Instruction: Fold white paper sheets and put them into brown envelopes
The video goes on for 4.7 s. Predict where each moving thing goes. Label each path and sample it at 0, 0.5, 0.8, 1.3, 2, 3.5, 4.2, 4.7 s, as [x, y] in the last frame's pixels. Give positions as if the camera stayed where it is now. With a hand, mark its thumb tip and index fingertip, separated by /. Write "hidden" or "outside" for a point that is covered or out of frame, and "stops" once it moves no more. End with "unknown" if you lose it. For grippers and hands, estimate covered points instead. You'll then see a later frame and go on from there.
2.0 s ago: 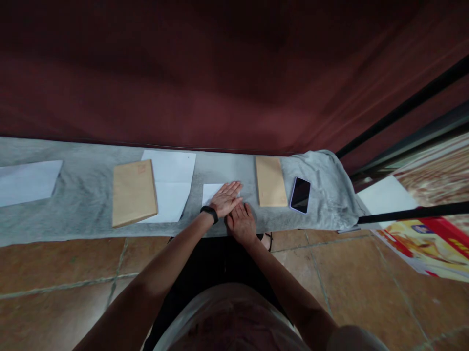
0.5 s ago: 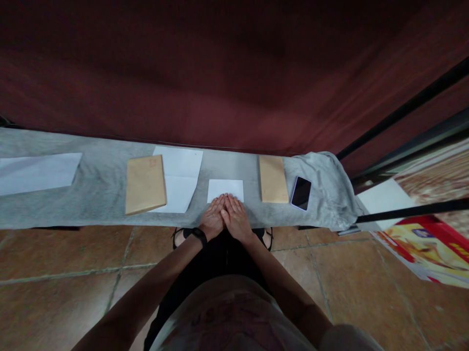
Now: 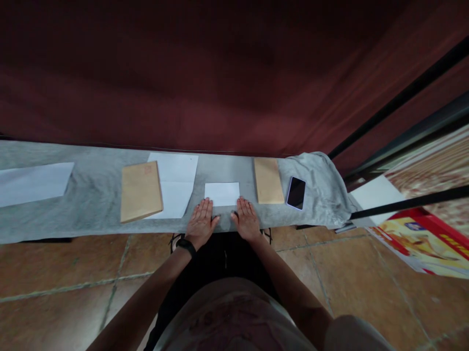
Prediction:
left hand: [217, 218]/[212, 202] [225, 205]/[225, 192] [221, 201]/[216, 188] [213, 198]/[212, 191] [221, 204]/[214, 190] [227, 208]/[227, 194] [223, 202]/[218, 189] [223, 204]/[215, 190]
right hand: [233, 215]/[238, 201] [226, 203]/[226, 192] [232, 196]/[234, 185] [218, 213]/[224, 197] [237, 196]/[229, 195] [231, 204]/[231, 193] [230, 201]/[235, 188] [235, 199]/[242, 188]

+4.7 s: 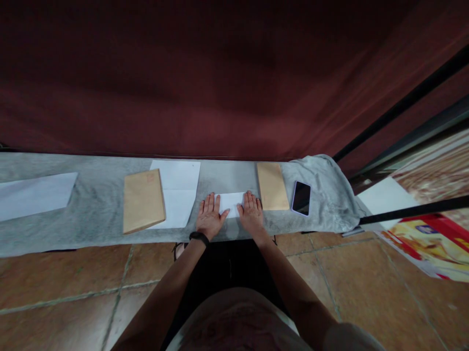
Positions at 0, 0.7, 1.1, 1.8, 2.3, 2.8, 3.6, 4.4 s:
left hand: [227, 211]/[218, 197] [227, 212]/[220, 197] [219, 214]/[217, 201] [227, 232]/[221, 215] [226, 234]/[226, 217] [238, 224]/[239, 210] [246, 206]/[247, 194] [229, 237]/[230, 219]
right hand: [239, 206]/[246, 194] [232, 213]/[236, 199] [237, 213]/[241, 199] [238, 213]/[243, 200] [231, 229]/[235, 213] [239, 228]/[242, 213] stops

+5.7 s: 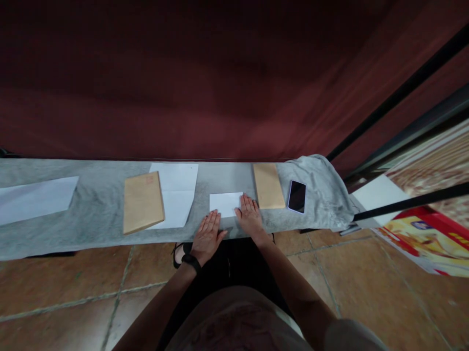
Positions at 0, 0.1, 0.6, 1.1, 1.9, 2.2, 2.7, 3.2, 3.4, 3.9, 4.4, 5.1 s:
left hand: [225, 231]/[221, 215] [223, 228]/[218, 213] [218, 206]/[215, 203] [212, 207]/[217, 205] [234, 220]/[236, 205] [227, 218]/[229, 203] [222, 215]/[214, 201] [225, 215]/[222, 200] [228, 215]/[229, 202] [222, 214]/[216, 201] [228, 230]/[229, 216] [245, 229]/[242, 213]
right hand: [237, 210]/[241, 197] [238, 212]/[243, 199] [240, 213]/[244, 200] [252, 203]/[251, 189] [236, 214]/[230, 204] [229, 215]/[231, 203] [235, 214]/[242, 200] [233, 213]/[236, 200] [229, 213]/[230, 202] [236, 214]/[242, 201] [235, 232]/[235, 217] [244, 233]/[241, 218]

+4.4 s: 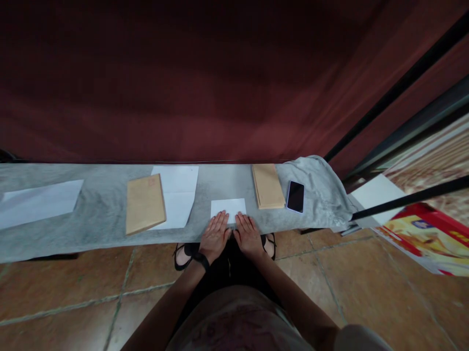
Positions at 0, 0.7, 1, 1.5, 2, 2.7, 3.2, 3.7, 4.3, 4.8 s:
left hand: [228, 230]/[228, 216] [245, 229]/[242, 213] [248, 222]/[245, 207] [241, 213]/[238, 199] [229, 213]/[221, 199] [219, 217]/[214, 204] [217, 218]/[214, 204] [218, 218]/[214, 204] [236, 228]/[234, 214] [234, 235]/[230, 217]
right hand: [235, 232]/[235, 217] [244, 232]/[241, 218] [242, 233]/[241, 219] [241, 233]/[241, 218] [241, 233]/[241, 217] [226, 226]/[227, 212] [223, 217]/[226, 204] [233, 215]/[239, 201] [237, 215]/[241, 202] [237, 216]/[242, 202]

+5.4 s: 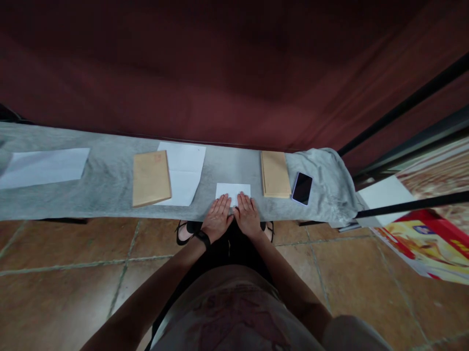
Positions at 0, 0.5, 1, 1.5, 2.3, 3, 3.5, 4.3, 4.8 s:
brown envelope: [152, 178] [152, 178] [152, 178] [152, 178] [152, 178] [150, 178] [149, 178] [150, 176] [161, 176]
left hand: [231, 216]/[231, 200] [224, 201]/[224, 191] [225, 190]/[228, 188] [225, 199]/[233, 195] [229, 203]/[224, 189] [159, 192]/[125, 189] [157, 195]/[130, 194] [155, 193]/[132, 191] [168, 196]/[162, 202]
right hand: [234, 210]/[237, 196] [241, 210]/[245, 197] [241, 210]/[245, 197] [251, 204]/[256, 189] [239, 200]/[244, 188] [239, 200]/[244, 188] [239, 200]/[244, 188] [237, 200]/[241, 188] [214, 200]/[213, 192]

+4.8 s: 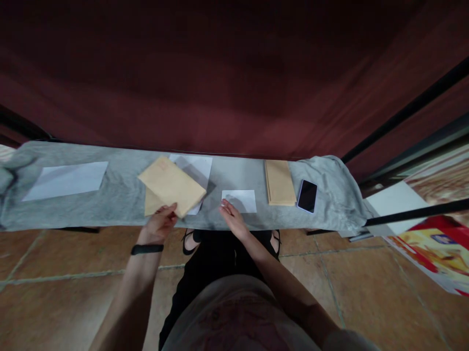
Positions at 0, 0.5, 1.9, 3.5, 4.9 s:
brown envelope: [172, 185] [209, 202] [225, 214] [227, 222] [198, 219]
left hand: [178, 205]/[173, 210] [212, 218]/[206, 220] [237, 226]/[250, 204] [226, 232]/[239, 209] [204, 233]/[198, 204]
right hand: [221, 208]/[220, 200] [224, 213]/[221, 210] unknown

